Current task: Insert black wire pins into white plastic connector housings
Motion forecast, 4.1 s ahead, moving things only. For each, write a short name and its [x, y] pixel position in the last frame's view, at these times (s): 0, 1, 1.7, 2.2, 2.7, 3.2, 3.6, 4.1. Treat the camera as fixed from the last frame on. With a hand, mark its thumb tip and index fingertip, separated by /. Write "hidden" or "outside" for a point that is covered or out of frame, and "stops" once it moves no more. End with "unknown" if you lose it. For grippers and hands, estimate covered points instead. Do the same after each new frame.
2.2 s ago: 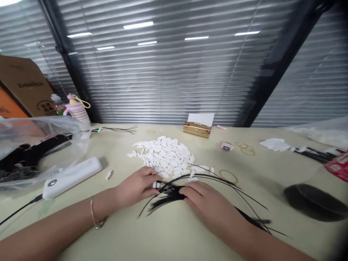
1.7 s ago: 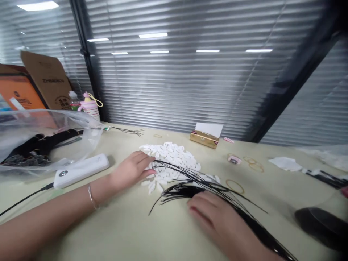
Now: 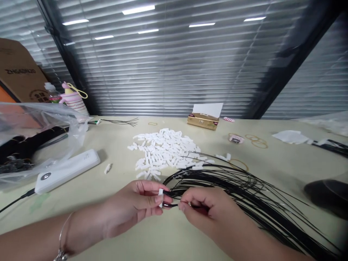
white connector housing with black wires: [161, 198] [163, 200] [163, 201] [159, 194] [161, 198] [162, 201] [164, 202] [163, 206]
left hand: [168, 199]/[169, 190] [169, 199]/[168, 191] [171, 202]/[169, 192] [166, 193]/[163, 184] [168, 200]/[167, 191] [169, 203]/[167, 192] [170, 205]/[168, 194] [172, 212]/[169, 198]
right hand: [181, 204]/[185, 218] [185, 209]/[187, 223] [182, 211]/[188, 227] [197, 187]/[186, 186] [180, 205]/[171, 221] [191, 217]/[187, 226] [196, 219]/[186, 228] [178, 221]/[177, 226]

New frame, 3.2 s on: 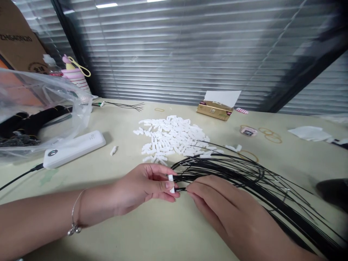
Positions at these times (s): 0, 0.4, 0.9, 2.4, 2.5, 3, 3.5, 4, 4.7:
white connector housing with black wires: [171, 184] [173, 186] [172, 189] [169, 182] [170, 183] [170, 182] [172, 188] [173, 185] [167, 194]
left hand: [180, 187]/[176, 177] [181, 189]/[177, 178] [183, 195]/[178, 183] [177, 186]/[173, 172] [177, 186]/[173, 173] [177, 186]/[174, 174] [180, 191]/[177, 181] [178, 188]/[176, 177] [167, 198]/[172, 181]
right hand: [200, 201]/[195, 209] [206, 204]/[195, 211] [185, 204]/[183, 208] [195, 186]/[192, 204] [195, 187]/[192, 204] [196, 186]/[193, 203] [189, 194]/[184, 206] [192, 194]/[188, 204] [233, 219]/[213, 193]

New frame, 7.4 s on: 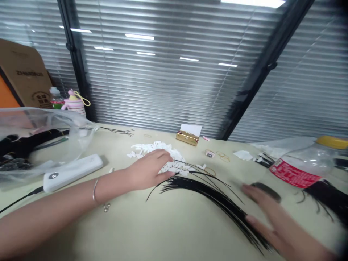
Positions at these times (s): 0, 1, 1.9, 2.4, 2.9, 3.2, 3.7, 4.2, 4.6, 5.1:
bundle of black wires: [220, 198] [209, 186] [197, 190] [169, 209] [183, 193] [174, 195] [182, 188] [206, 193] stops
white plastic connector housing: hidden hidden [174, 185] [167, 199] [171, 189] [166, 191] [157, 195] [158, 200] [153, 198] [153, 202]
left hand: [174, 176]/[176, 168] [149, 207]/[166, 211] [148, 191]/[155, 200] [161, 211]/[161, 205] [149, 196]/[151, 200] [158, 210]/[162, 193] [157, 196]/[160, 190] [158, 205]/[157, 201] [155, 204]/[152, 198] [158, 203]/[155, 200]
right hand: [254, 214]/[249, 190] [197, 172]/[198, 174] [192, 188]/[187, 186] [170, 197]/[165, 193] [172, 187]/[172, 191] [161, 191]/[159, 194] [172, 187]/[170, 190] [170, 183]/[167, 187] [170, 196]/[168, 204] [169, 198]/[169, 207]

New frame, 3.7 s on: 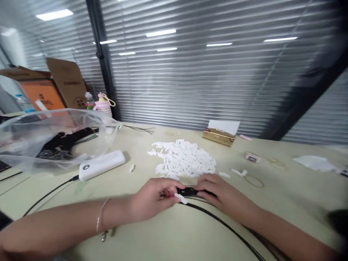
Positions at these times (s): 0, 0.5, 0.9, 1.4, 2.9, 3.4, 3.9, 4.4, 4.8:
bundle of black wires: [212, 196] [248, 208] stops
white plastic connector housing: [181, 199] [182, 206] [176, 202] [176, 206] [179, 209] [184, 246] [179, 211] stops
left hand: [181, 201]/[185, 194] [182, 212]/[181, 207] [178, 210]/[175, 201] [182, 209]/[179, 205] [185, 217]/[180, 209] [183, 241]/[184, 249] [184, 217]/[183, 211] [185, 219]/[183, 213] [185, 220]/[181, 212]
right hand: [199, 193]/[196, 195] [197, 188]/[193, 192] [197, 203]/[195, 212] [196, 206]/[197, 217] [193, 210]/[192, 222] [192, 195]/[194, 202] [200, 209]/[196, 218] [198, 214]/[198, 226] [193, 215]/[197, 230]

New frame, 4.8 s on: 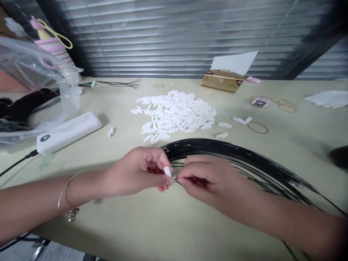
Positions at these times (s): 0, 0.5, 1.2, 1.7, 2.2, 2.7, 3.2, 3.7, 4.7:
white plastic connector housing: [168, 173] [170, 176] [167, 171] [167, 171] [169, 180] [167, 174] [168, 176] [168, 177] [174, 175]
left hand: [174, 182]/[169, 174] [174, 186]/[173, 178] [172, 178]/[170, 172] [174, 181]/[168, 173] [175, 192]/[170, 184] [173, 182]/[171, 177] [175, 186]/[170, 179] [175, 186]/[169, 178] [177, 177]/[180, 178]
right hand: [184, 174]/[188, 188] [192, 149]/[187, 153] [194, 166]/[192, 177] [187, 171]/[185, 181] [182, 155]/[180, 158] [194, 174]/[196, 187] [192, 169]/[197, 184] [189, 172]/[194, 185] [190, 172]/[198, 189]

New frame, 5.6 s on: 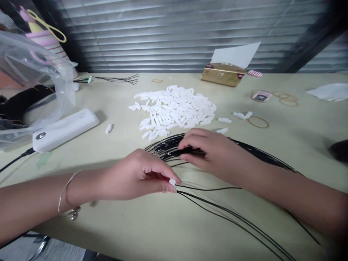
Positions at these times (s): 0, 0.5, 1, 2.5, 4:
white plastic connector housing: [173, 186] [171, 176] [171, 176] [171, 176] [174, 203]
left hand: [174, 189]/[180, 188] [173, 180]/[175, 182] [173, 180]/[176, 180] [176, 182]/[175, 181] [174, 215]/[186, 191]
right hand: [182, 150]/[183, 152] [193, 171]/[190, 180] [193, 170]/[194, 182] [195, 166]/[194, 177] [213, 193]/[199, 205]

